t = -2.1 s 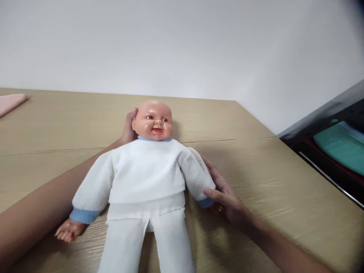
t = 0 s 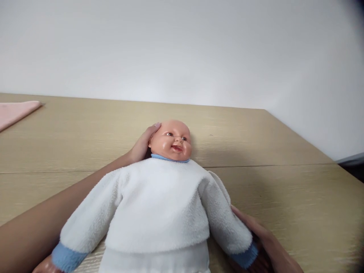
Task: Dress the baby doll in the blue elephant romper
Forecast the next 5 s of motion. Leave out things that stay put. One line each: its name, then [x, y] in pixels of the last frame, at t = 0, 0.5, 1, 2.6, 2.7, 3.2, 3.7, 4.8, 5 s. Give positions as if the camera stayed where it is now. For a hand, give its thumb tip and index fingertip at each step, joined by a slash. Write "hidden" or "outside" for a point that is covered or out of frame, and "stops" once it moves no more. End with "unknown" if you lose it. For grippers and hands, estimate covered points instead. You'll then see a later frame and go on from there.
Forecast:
left hand: [161, 121]/[174, 132] [144, 119]/[155, 126] [125, 126]/[123, 120] unknown

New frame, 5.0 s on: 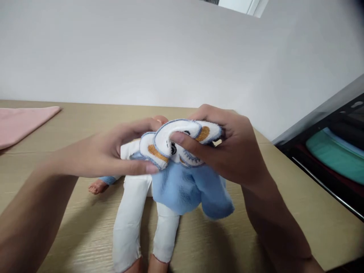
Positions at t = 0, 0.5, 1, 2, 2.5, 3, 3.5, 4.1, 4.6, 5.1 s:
blue elephant romper: [183, 171] [176, 174] [172, 184] [150, 153] [157, 161] [150, 162] outside outside outside outside
left hand: [154, 163]/[163, 143] [149, 160]/[156, 159] [154, 171]/[158, 164] unknown
right hand: [171, 134]/[183, 137] [201, 142]/[189, 145] [171, 183]/[170, 175] [176, 164]/[171, 151] [169, 178]/[154, 165] [147, 182]/[137, 156] outside outside [144, 272]/[146, 249] [147, 266]/[141, 249]

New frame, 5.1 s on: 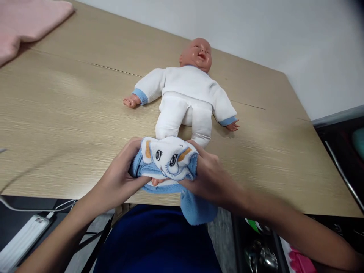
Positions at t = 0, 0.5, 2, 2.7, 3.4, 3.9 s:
blue elephant romper: [171, 173] [172, 169] [185, 154] [202, 169] [202, 168] [196, 168]
left hand: [154, 168]/[157, 148] [153, 169]/[152, 152] [156, 149]/[153, 151] [212, 157]/[206, 141] [209, 176]/[198, 162] [218, 152]/[214, 147]
right hand: [177, 171]/[175, 159] [179, 168]/[176, 152] [192, 167]/[191, 144] [238, 160]/[226, 145] [229, 167]/[227, 160] [223, 189]/[212, 175]

